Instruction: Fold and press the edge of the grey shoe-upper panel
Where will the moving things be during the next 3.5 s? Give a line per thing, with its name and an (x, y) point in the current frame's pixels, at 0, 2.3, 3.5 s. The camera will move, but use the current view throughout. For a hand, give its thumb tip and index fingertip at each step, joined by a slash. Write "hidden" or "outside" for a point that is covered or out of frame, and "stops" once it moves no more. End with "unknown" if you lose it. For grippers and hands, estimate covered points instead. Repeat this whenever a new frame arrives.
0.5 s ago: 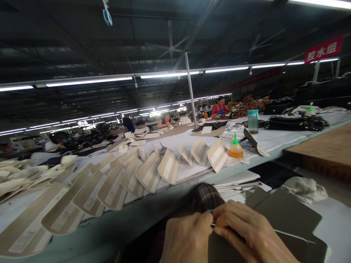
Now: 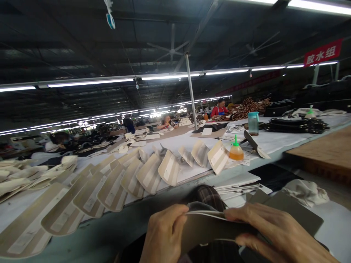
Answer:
grey shoe-upper panel: (208, 229) (215, 238) (192, 208)
right hand: (238, 237)/(225, 212) (243, 218)/(233, 220) (224, 194)/(219, 177)

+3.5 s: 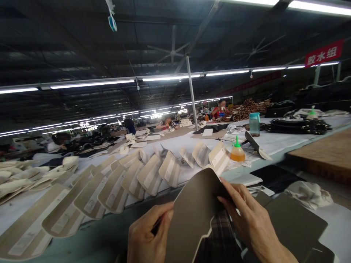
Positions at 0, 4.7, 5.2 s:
grey shoe-upper panel: (193, 210) (227, 227) (227, 227)
right hand: (226, 196)/(221, 179) (241, 203)/(245, 206) (238, 201)/(243, 207)

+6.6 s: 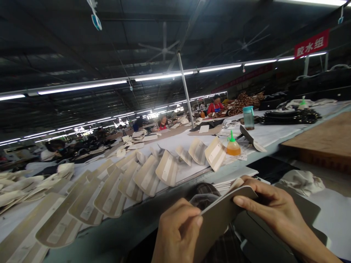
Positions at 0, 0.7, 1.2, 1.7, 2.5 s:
grey shoe-upper panel: (218, 218) (223, 223) (235, 231) (236, 235) (241, 238)
left hand: (199, 214)/(204, 225) (211, 208)/(216, 224) (205, 223)/(214, 233) (210, 230)/(214, 243) (212, 232)/(214, 247)
right hand: (232, 198)/(241, 205) (230, 203)/(233, 212) (240, 200)/(244, 206) (240, 205)/(247, 215) (242, 205)/(253, 218)

